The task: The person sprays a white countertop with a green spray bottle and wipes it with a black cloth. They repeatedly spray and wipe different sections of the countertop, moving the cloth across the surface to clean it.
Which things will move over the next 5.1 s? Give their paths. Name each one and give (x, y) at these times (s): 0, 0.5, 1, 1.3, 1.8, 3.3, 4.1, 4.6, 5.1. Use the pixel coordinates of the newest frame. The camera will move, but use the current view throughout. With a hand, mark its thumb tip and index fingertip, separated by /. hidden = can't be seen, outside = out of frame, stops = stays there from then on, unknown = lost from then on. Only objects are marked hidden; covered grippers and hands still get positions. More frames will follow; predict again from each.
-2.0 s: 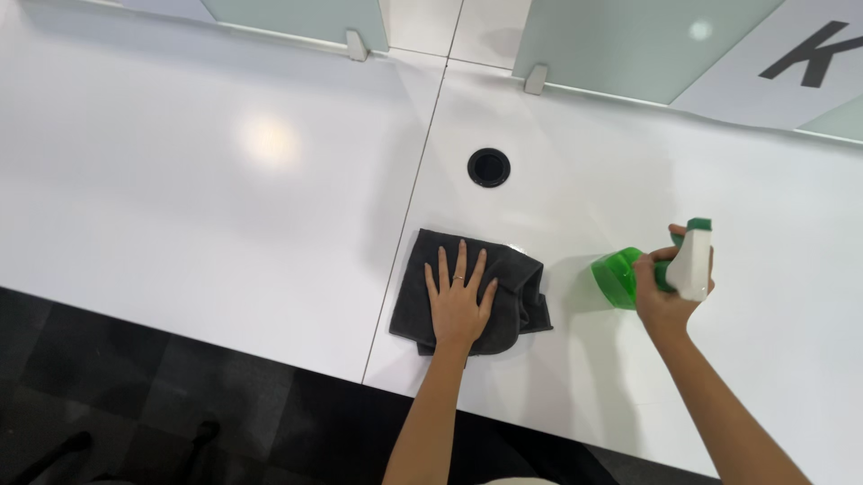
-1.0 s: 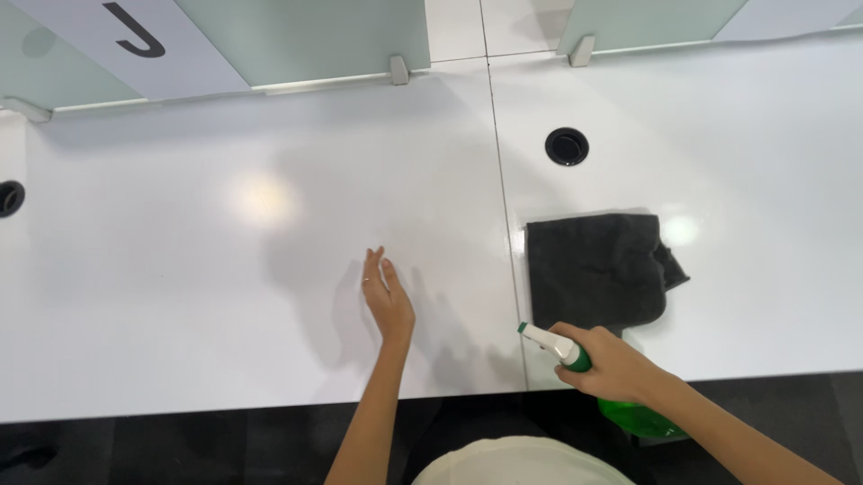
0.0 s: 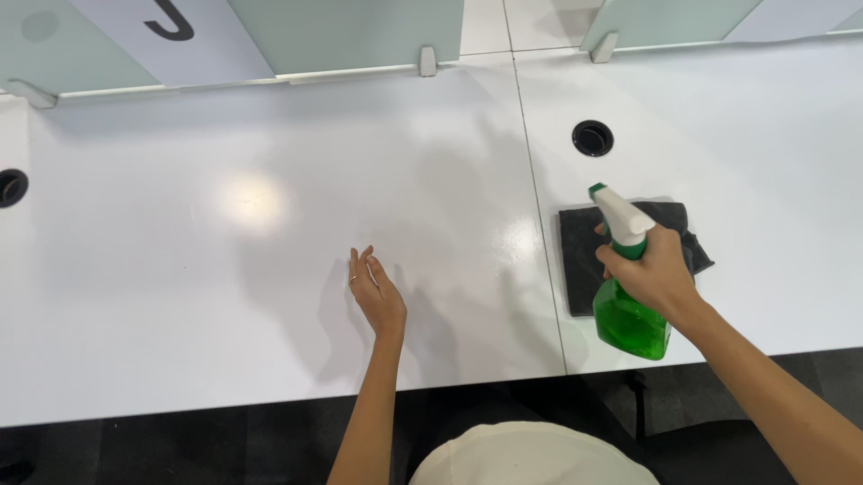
black cloth: (626, 257) (626, 257) (626, 257) (626, 257) (659, 240) (677, 226) (652, 226) (640, 225) (650, 219)
green spray bottle: (628, 279) (607, 352) (643, 284) (690, 274) (777, 295) (831, 275) (823, 270) stops
left hand: (371, 259)/(371, 248) (353, 272)/(343, 260) (370, 269)/(360, 258) (469, 238)/(447, 220) (567, 222)/(561, 198) (564, 244)/(560, 239) (611, 297)/(595, 261) (601, 281)/(600, 276) (631, 264)/(635, 248)
right hand: (601, 252)/(601, 233) (555, 349)/(540, 321) (605, 260)/(603, 240) (660, 250)/(657, 218) (748, 271)/(753, 241) (799, 250)/(812, 219) (788, 249)/(802, 217) stops

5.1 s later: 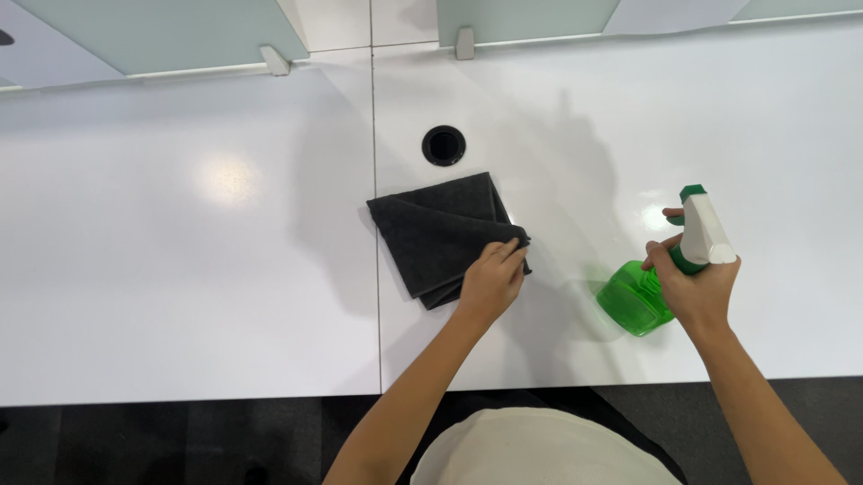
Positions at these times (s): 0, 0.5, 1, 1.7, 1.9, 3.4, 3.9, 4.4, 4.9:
black cloth: (449, 237) (452, 243) (444, 254) (442, 247) (447, 239) (439, 269) (431, 316) (475, 348) (469, 280)
green spray bottle: (665, 269) (657, 258) (657, 259) (655, 261) (692, 255) stops
left hand: (520, 266)/(521, 250) (432, 280)/(410, 280) (393, 298)/(387, 294) (394, 249)/(408, 253) (401, 241)/(413, 246) (403, 142)/(426, 154) (345, 177)/(353, 201) (407, 151)/(408, 178) (422, 221)/(419, 232)
right hand: (652, 245)/(666, 214) (649, 235)/(670, 213) (646, 237)/(667, 208) (626, 246)/(708, 205) (640, 259)/(778, 258) (585, 196)/(584, 178) (631, 222)/(645, 193) (648, 190)/(653, 165) (556, 251)/(555, 239)

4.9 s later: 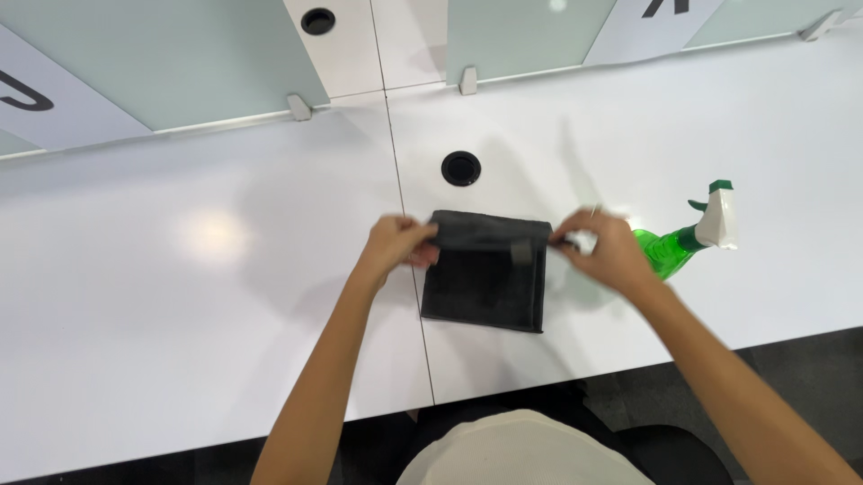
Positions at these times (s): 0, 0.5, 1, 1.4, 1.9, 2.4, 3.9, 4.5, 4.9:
black cloth: (487, 268) (481, 264) (447, 278) (386, 276) (394, 205) (397, 177) (389, 162) (379, 233) (368, 202)
green spray bottle: (678, 242) (678, 242) (655, 255) (621, 243) (534, 201) (527, 186) (514, 194) (523, 177) (527, 185)
left hand: (432, 227)/(428, 239) (506, 262)/(491, 229) (486, 266)/(480, 236) (417, 256)/(409, 231) (421, 182)/(410, 158) (422, 146)/(409, 132) (420, 138)/(409, 116) (412, 224)/(393, 198) (398, 184)/(376, 161)
right hand: (557, 248)/(555, 238) (595, 316)/(640, 334) (629, 251)/(693, 196) (606, 228)/(621, 218) (511, 199)/(519, 177) (510, 186)/(519, 167) (490, 198)/(521, 166) (497, 183)/(523, 147) (511, 189)/(525, 154)

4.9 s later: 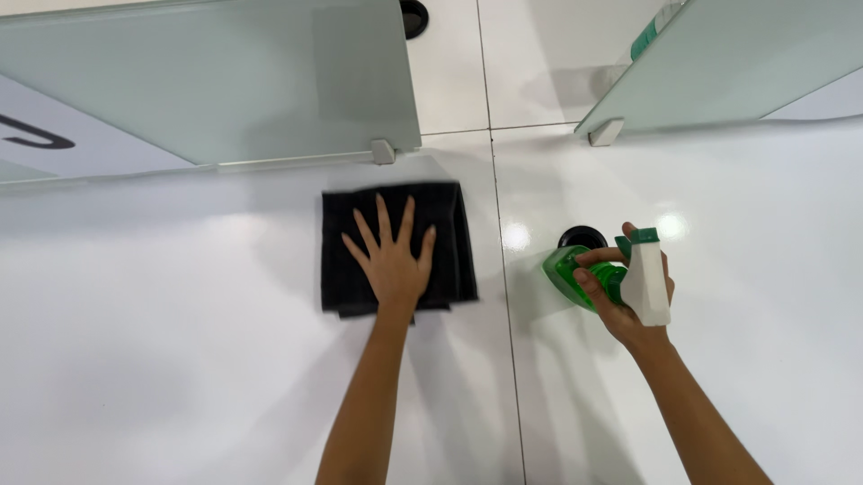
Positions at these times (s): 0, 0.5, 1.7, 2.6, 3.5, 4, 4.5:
black cloth: (396, 249) (397, 233) (414, 226) (417, 263) (433, 397) (443, 322) (437, 368)
green spray bottle: (607, 279) (602, 278) (589, 288) (602, 285) (594, 285) (715, 420) (701, 425)
left hand: (433, 231)/(410, 200) (433, 221)/(413, 192) (448, 215)/(440, 183) (449, 239)/(436, 208) (469, 387)/(459, 353) (477, 305)/(465, 274) (466, 358)/(450, 328)
right hand: (578, 270)/(607, 239) (578, 265)/(611, 238) (577, 273)/(606, 244) (595, 264)/(624, 232) (583, 266)/(618, 238) (705, 393)/(754, 378) (689, 394)/(735, 375)

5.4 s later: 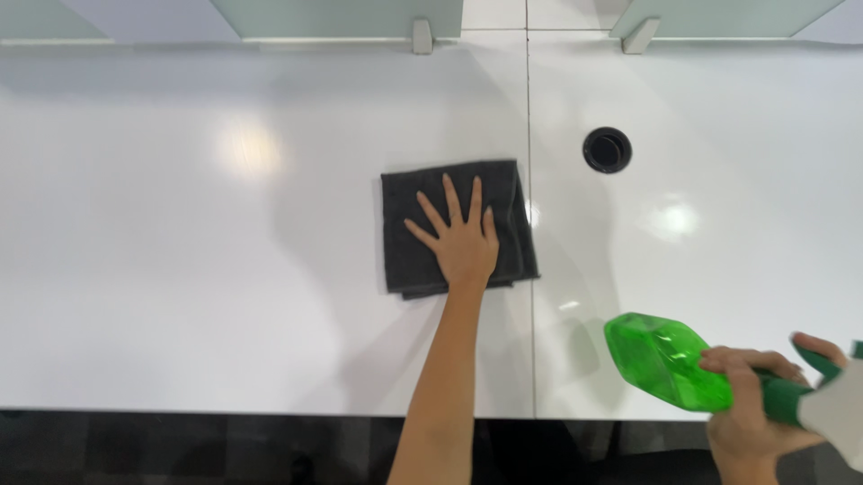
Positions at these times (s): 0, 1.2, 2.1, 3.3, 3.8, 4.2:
black cloth: (457, 228) (429, 356) (480, 227) (428, 324) stops
green spray bottle: (739, 383) (650, 333) (605, 342) (537, 283) (458, 387) (500, 293)
left hand: (490, 211)/(475, 177) (477, 340)/(473, 305) (508, 217)/(500, 194) (213, 341)/(214, 323) (204, 360)/(204, 344) (210, 355)/(208, 341)
right hand: (736, 355)/(792, 340) (638, 307)/(679, 283) (572, 328)/(588, 285) (502, 262)/(501, 233) (412, 394)/(396, 342) (456, 279)/(460, 237)

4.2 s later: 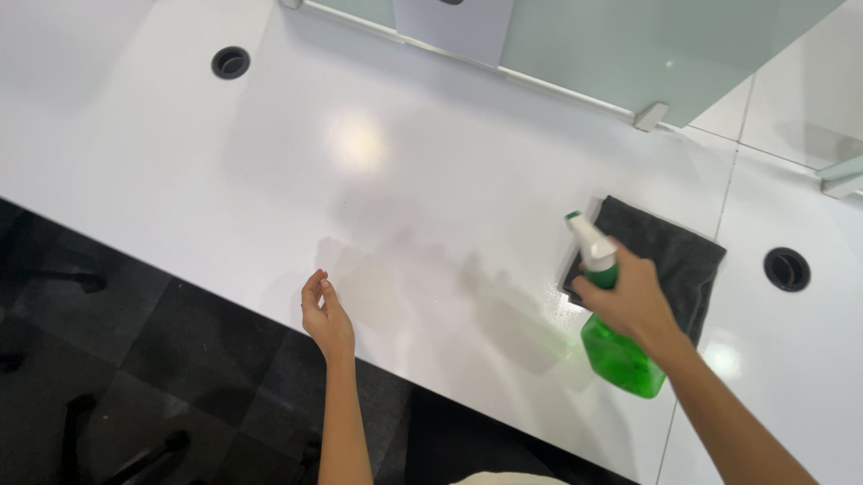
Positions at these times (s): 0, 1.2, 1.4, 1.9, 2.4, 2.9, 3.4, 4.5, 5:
black cloth: (646, 271) (692, 177) (682, 117) (668, 144) (628, 162) (616, 106) (609, 93) (611, 156) (612, 94)
green spray bottle: (612, 307) (779, 381) (785, 366) (776, 345) (725, 304) (732, 275) (732, 218) (726, 212) (735, 206)
left hand: (324, 283)/(322, 273) (651, 221)/(649, 189) (627, 170)/(627, 141) (578, 204)/(587, 178) (564, 215)/(556, 184) (567, 146)/(556, 118) (571, 132)/(560, 102) (557, 226)/(560, 193) (568, 145)/(570, 114)
right hand: (577, 282)/(587, 251) (768, 358)/(802, 329) (774, 346)/(812, 320) (762, 323)/(810, 304) (712, 284)/(749, 260) (720, 257)/(766, 233) (724, 199)/(776, 180) (720, 194)/(759, 177) (729, 188)/(761, 176)

